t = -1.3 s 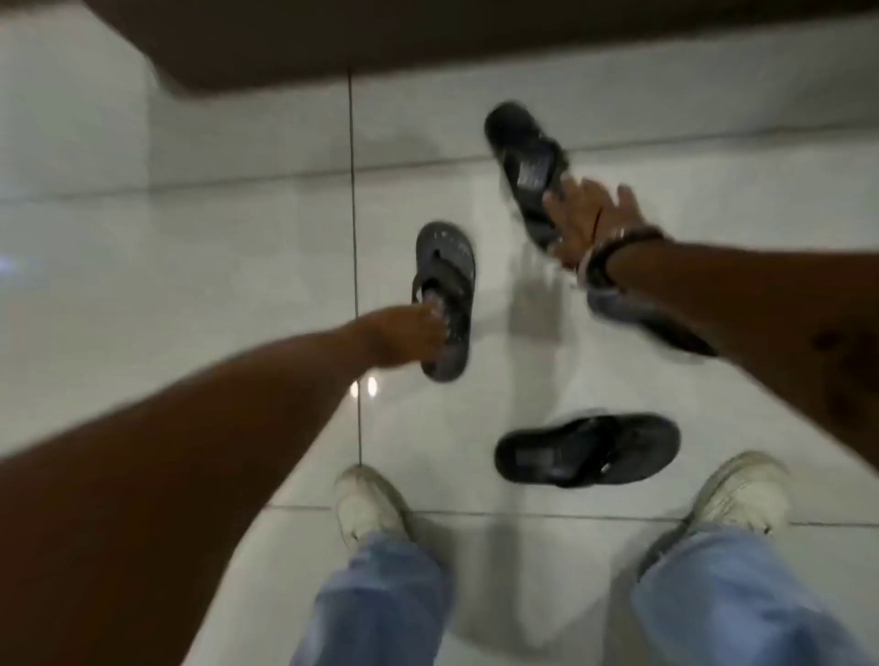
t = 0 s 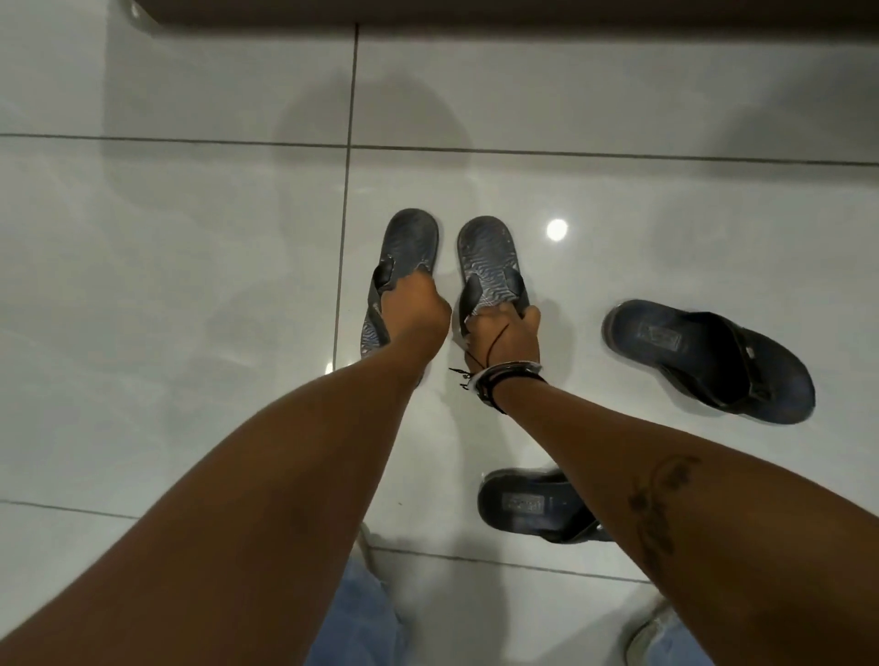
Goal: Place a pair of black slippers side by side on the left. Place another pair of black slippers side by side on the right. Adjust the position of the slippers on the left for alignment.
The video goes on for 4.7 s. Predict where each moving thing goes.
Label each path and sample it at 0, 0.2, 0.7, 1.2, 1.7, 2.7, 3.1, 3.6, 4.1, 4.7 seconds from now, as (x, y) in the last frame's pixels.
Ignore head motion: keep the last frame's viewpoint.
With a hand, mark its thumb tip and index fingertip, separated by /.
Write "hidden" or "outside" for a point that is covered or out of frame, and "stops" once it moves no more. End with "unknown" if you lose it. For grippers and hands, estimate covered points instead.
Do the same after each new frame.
black patterned flip-flop: (400, 286) (405, 293) (406, 297) (406, 297) (406, 297) (406, 290) (407, 289) (318, 239) (309, 233) (310, 230)
black patterned flip-flop: (492, 293) (492, 288) (494, 302) (494, 302) (494, 302) (494, 302) (475, 305) (375, 253) (367, 241) (374, 241)
black slipper with logo insole: (560, 505) (560, 505) (560, 505) (586, 497) (679, 369) (659, 321) stops
black slipper with logo insole: (709, 361) (709, 361) (709, 361) (720, 361) (801, 310) (753, 325) stops
left hand: (433, 295)/(428, 299) (443, 286)/(433, 293) (485, 331)/(450, 334) (629, 469)/(596, 478) (740, 400)/(719, 392) (470, 298)/(442, 306) (449, 284)/(440, 296) (349, 231)/(337, 241) (344, 212)/(324, 227) (352, 210)/(326, 227)
right hand: (482, 339)/(478, 332) (479, 328)/(472, 318) (577, 343)/(571, 326) (763, 448)/(749, 416) (797, 374)/(780, 377) (572, 330)/(559, 276) (545, 363)/(547, 298) (500, 317)/(538, 287) (495, 323)/(540, 285) (493, 330)/(538, 285)

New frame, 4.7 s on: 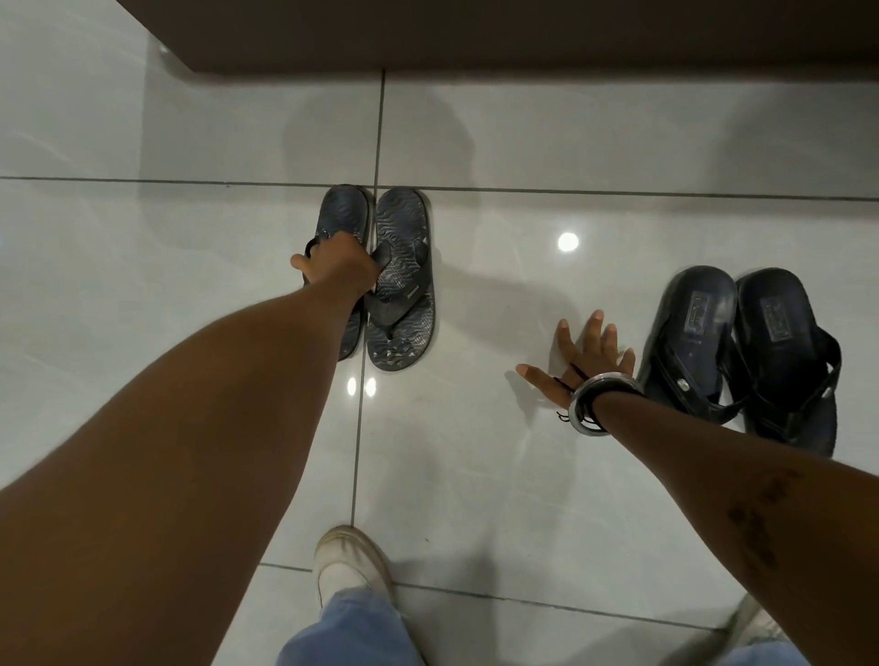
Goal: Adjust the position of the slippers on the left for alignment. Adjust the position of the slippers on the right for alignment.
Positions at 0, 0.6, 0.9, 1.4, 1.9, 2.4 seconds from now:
black slipper with logo insole: (689, 354) (689, 354) (682, 366) (723, 343) (752, 304) (740, 302)
black slipper with logo insole: (786, 364) (786, 364) (791, 367) (820, 346) (854, 313) (850, 310)
left hand: (381, 250)/(355, 266) (553, 276)/(506, 236) (647, 329)/(600, 283) (649, 336)/(600, 292) (646, 341)/(599, 294) (647, 334)/(600, 296)
right hand: (521, 370)/(564, 322) (634, 328)/(670, 294) (752, 386)/(758, 395) (790, 342)/(792, 349) (830, 298)/(828, 302) (824, 302)/(815, 303)

